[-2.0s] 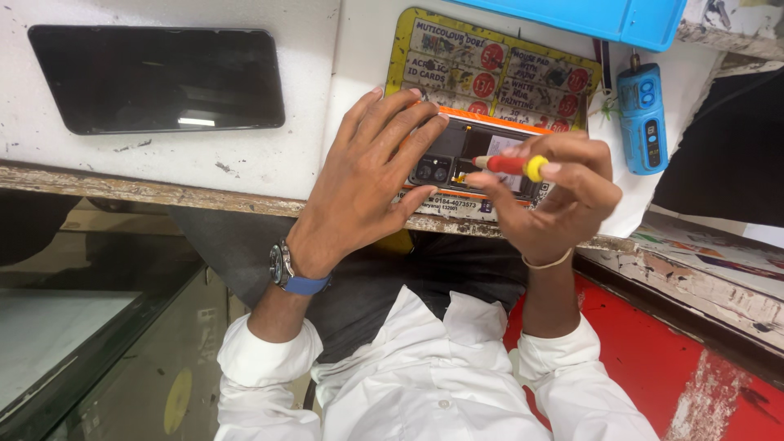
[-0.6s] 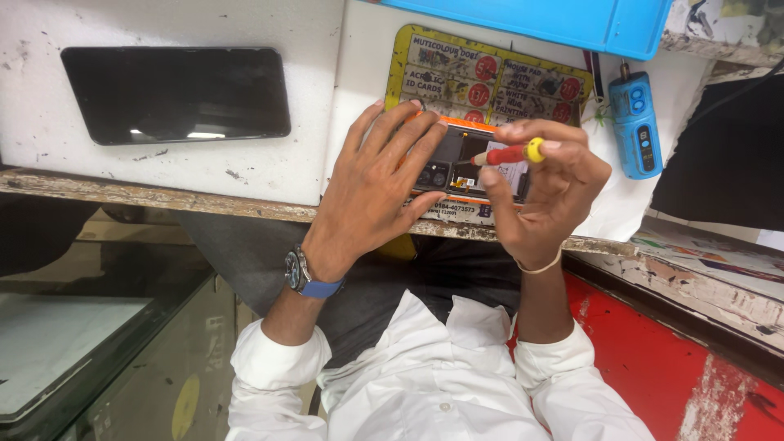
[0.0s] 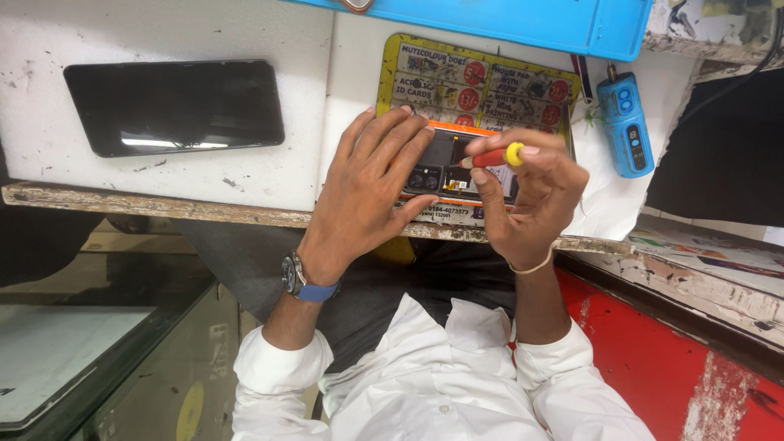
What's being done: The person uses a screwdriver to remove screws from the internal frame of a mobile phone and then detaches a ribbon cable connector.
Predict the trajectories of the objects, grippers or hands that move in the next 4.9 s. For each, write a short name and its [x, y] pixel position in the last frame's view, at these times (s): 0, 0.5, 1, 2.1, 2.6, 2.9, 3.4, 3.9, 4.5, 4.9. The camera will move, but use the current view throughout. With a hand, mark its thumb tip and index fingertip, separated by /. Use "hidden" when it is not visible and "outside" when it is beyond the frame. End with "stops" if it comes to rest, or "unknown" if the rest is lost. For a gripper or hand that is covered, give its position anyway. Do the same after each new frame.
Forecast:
red screwdriver with yellow cap: [489, 158] [488, 162] [484, 166] [621, 158] [621, 157] [617, 156] [632, 151] [560, 169] [562, 174] [576, 207]
right hand: [466, 173]/[526, 155] [463, 171]/[522, 159] [455, 168]/[516, 158] [589, 165]/[671, 154] [589, 163]/[672, 152] [586, 164]/[670, 151] [608, 160]/[691, 144] [522, 184]/[624, 161] [530, 187]/[635, 164] [531, 203]/[651, 204]

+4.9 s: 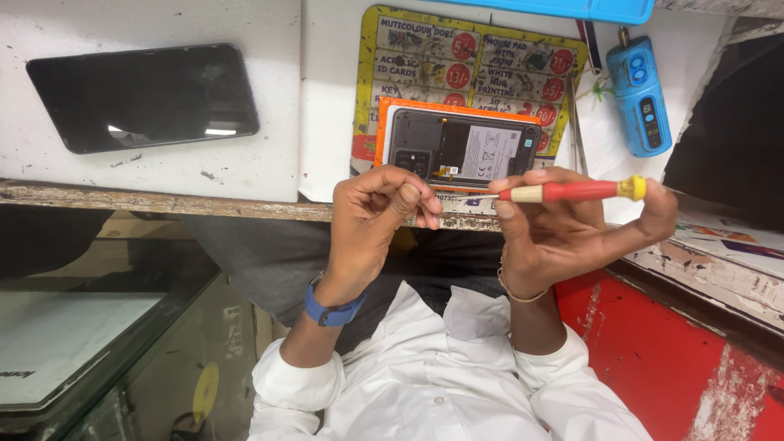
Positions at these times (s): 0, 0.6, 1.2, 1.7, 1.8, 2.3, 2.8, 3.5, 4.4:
red screwdriver with yellow cap: [557, 192] [534, 195] [531, 184] [530, 182] [526, 185] [503, 196] [492, 198] [468, 199] [459, 199]
left hand: [414, 186]/[428, 193] [428, 191]/[437, 197] [436, 190]/[443, 188] [439, 193]/[443, 181] [441, 193]/[445, 181] [425, 196]/[435, 180] [419, 195]/[432, 181] [419, 193]/[432, 168] [414, 200]/[416, 135]
right hand: [511, 189]/[639, 189] [485, 196]/[605, 192] [482, 189]/[595, 177] [486, 187]/[595, 177] [484, 191]/[592, 179] [465, 195]/[554, 198] [458, 192]/[534, 202] [447, 208]/[496, 204] [437, 205]/[499, 196]

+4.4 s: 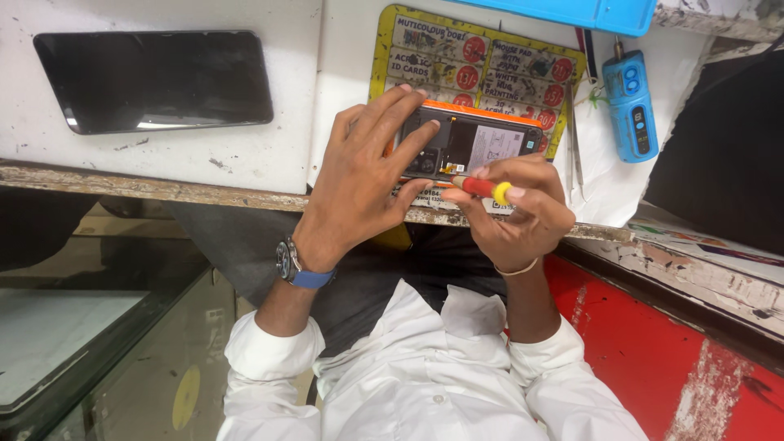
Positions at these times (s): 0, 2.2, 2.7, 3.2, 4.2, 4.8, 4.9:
red screwdriver with yellow cap: [475, 186] [480, 185] [498, 174] [492, 159] [489, 138] [524, 136] [524, 146]
right hand: [452, 193]/[517, 182] [457, 186]/[499, 187] [466, 174]/[529, 163] [473, 167]/[526, 142] [455, 160]/[542, 138] [476, 154]/[586, 138] [482, 159]/[594, 139]

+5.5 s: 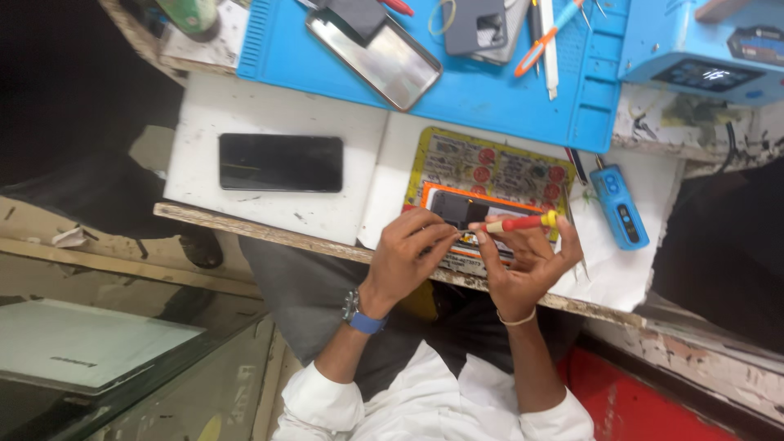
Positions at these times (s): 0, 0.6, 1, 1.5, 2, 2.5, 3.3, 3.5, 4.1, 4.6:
red screwdriver with yellow cap: [514, 223] [495, 221] [503, 218] [501, 210] [501, 202] [494, 207] [488, 209] [488, 209] [488, 209] [475, 217]
left hand: [454, 237]/[450, 230] [443, 239]/[438, 231] [451, 234]/[445, 226] [446, 229]/[443, 221] [438, 224]/[446, 213] stops
right hand: [483, 232]/[555, 214] [464, 233]/[529, 211] [475, 228]/[542, 210] [471, 222]/[539, 198] [472, 216]/[536, 192] [470, 215]/[524, 195] [468, 217]/[514, 200] [468, 217]/[515, 199] [467, 217]/[514, 200] [460, 219]/[496, 212]

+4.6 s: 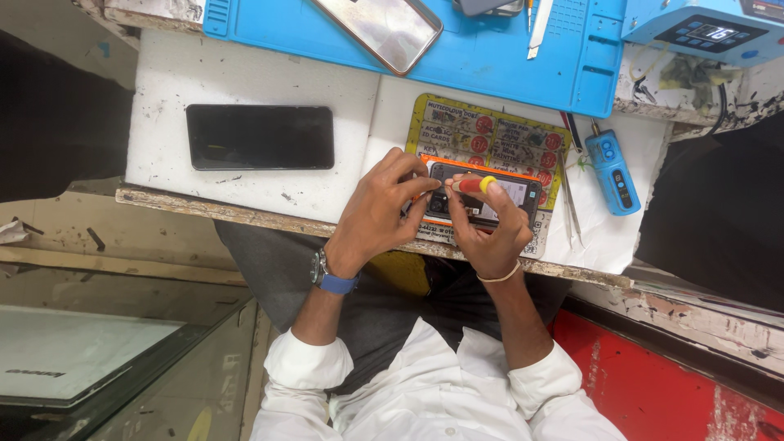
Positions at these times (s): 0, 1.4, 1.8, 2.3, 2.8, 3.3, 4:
red screwdriver with yellow cap: [469, 185] [464, 167] [470, 171] [473, 171] [467, 175] [476, 182] [492, 175]
left hand: [424, 198]/[435, 185] [287, 154]/[245, 112] [85, 135]/[144, 101] [72, 134]/[68, 83] [267, 139]/[266, 106] [427, 137]/[431, 128] [616, 25]/[601, 21]
right hand: [451, 189]/[494, 178] [450, 179]/[486, 160] [454, 179]/[494, 164] [455, 177]/[495, 160] [454, 181]/[490, 167] [455, 186]/[498, 175] [458, 198]/[516, 175]

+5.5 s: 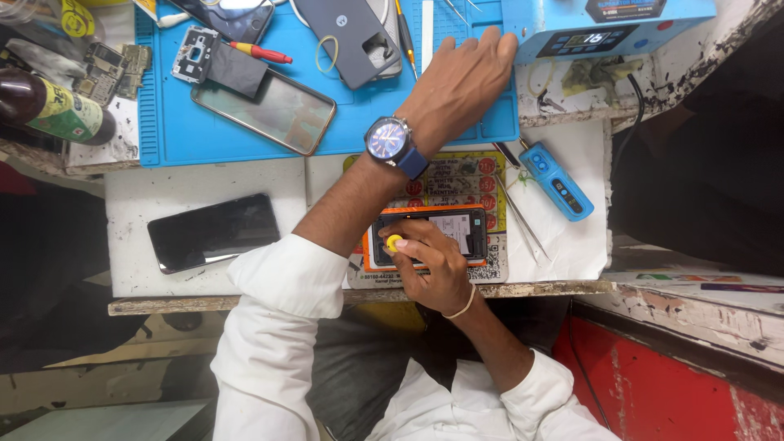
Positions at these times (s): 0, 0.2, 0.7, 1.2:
red screwdriver with yellow cap: [392, 245] [393, 247] [394, 235] [428, 221]
left hand: [494, 63]/[496, 58] [497, 65]/[497, 59] [368, 184]/[363, 189] [344, 257]/[354, 262]
right hand: [390, 247]/[403, 240] [392, 249]/[406, 241] [386, 241]/[405, 227] [408, 239]/[461, 197]

